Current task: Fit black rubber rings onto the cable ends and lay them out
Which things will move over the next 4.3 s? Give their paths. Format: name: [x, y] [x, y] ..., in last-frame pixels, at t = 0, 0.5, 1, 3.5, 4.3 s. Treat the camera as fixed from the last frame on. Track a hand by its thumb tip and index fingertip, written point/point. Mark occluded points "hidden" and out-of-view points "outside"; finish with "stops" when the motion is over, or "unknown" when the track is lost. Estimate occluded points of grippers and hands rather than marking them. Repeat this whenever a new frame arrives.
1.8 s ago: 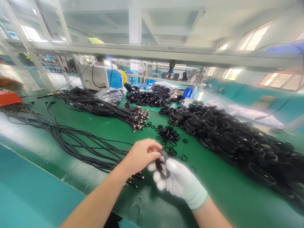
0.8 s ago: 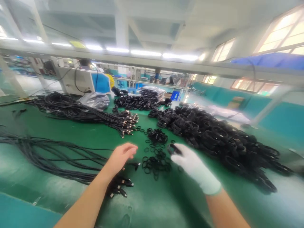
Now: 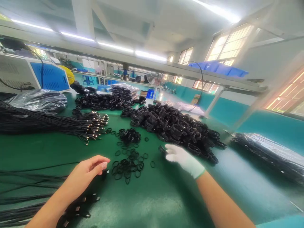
black cable with connectors: [163, 151] [198, 144] hidden hidden hidden
black cable with connectors: hidden hidden hidden [44, 184] [123, 165]
left hand: [109, 162]/[110, 162] [110, 163]/[111, 163] [106, 166]/[108, 166] outside/[23, 170] [111, 164]/[117, 165]
right hand: [167, 157]/[166, 146] [198, 145]/[200, 139] [187, 137]/[187, 131] [111, 162]/[87, 184] [126, 175]/[108, 183]

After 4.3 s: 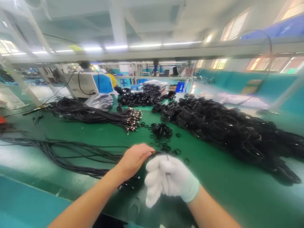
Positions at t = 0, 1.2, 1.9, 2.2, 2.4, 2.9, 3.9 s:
black cable with connectors: [159, 154] [165, 167] [157, 176] [161, 165] [156, 176] [161, 168] [158, 166]
left hand: [148, 152]/[153, 154] [144, 161]/[146, 166] [144, 159]/[146, 165] [144, 178]/[144, 184] [153, 180]/[146, 180] [141, 160]/[143, 166] [138, 160]/[141, 165]
right hand: [164, 163]/[149, 166] [165, 150]/[162, 155] [160, 171]/[154, 171] [158, 152]/[152, 150] [151, 167]/[144, 164] [162, 156]/[153, 151] [159, 153]/[152, 146]

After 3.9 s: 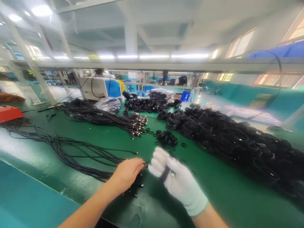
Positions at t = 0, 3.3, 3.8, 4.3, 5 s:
black cable with connectors: [165, 174] hidden [147, 217] [156, 202] [161, 183]

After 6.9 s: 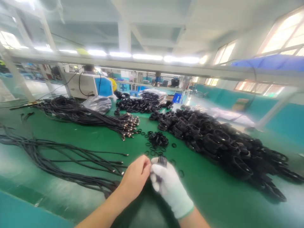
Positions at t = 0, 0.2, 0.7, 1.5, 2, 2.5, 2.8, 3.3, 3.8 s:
black cable with connectors: [161, 167] [167, 164] [161, 168] [154, 172] [159, 172] [153, 175] [149, 174] [149, 169] [149, 173]
small black rubber ring: hidden [152, 165] [147, 178] [148, 175] hidden hidden hidden hidden hidden
left hand: [148, 165]/[148, 171] [152, 166]/[150, 173] [142, 196]/[146, 191] [145, 183]/[147, 184] [149, 167]/[151, 159] [148, 166]/[156, 163] [146, 164]/[152, 161] [147, 157]/[149, 158] [145, 169]/[146, 170]
right hand: [154, 165]/[154, 161] [170, 169]/[160, 163] [153, 183]/[150, 171] [146, 184]/[147, 164] [155, 188]/[148, 161] [158, 169]/[148, 173] [157, 161]/[145, 169] [147, 173]/[147, 159] [147, 179]/[142, 169]

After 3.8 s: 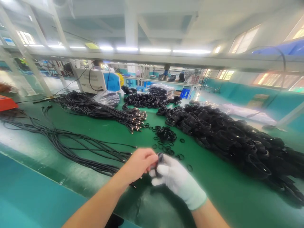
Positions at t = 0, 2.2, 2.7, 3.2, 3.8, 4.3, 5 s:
black cable with connectors: hidden hidden hidden [87, 141] [71, 110] [92, 106] [159, 174]
left hand: [155, 159]/[156, 161] [81, 145]/[83, 142] unknown

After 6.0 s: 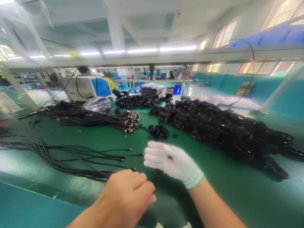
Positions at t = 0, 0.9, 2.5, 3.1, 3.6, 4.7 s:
black cable with connectors: [164, 168] [163, 163] [151, 176] [144, 188] [151, 170] [149, 184]
left hand: [153, 196]/[148, 203] [144, 164]/[146, 171] [138, 159]/[139, 167] [141, 178]/[139, 176] [132, 165]/[136, 170] [145, 168]/[144, 168]
right hand: [163, 144]/[152, 144] [163, 145]/[156, 145] [149, 165]/[142, 163] [141, 180]/[133, 181] [150, 156]/[144, 149] [146, 176]/[139, 180]

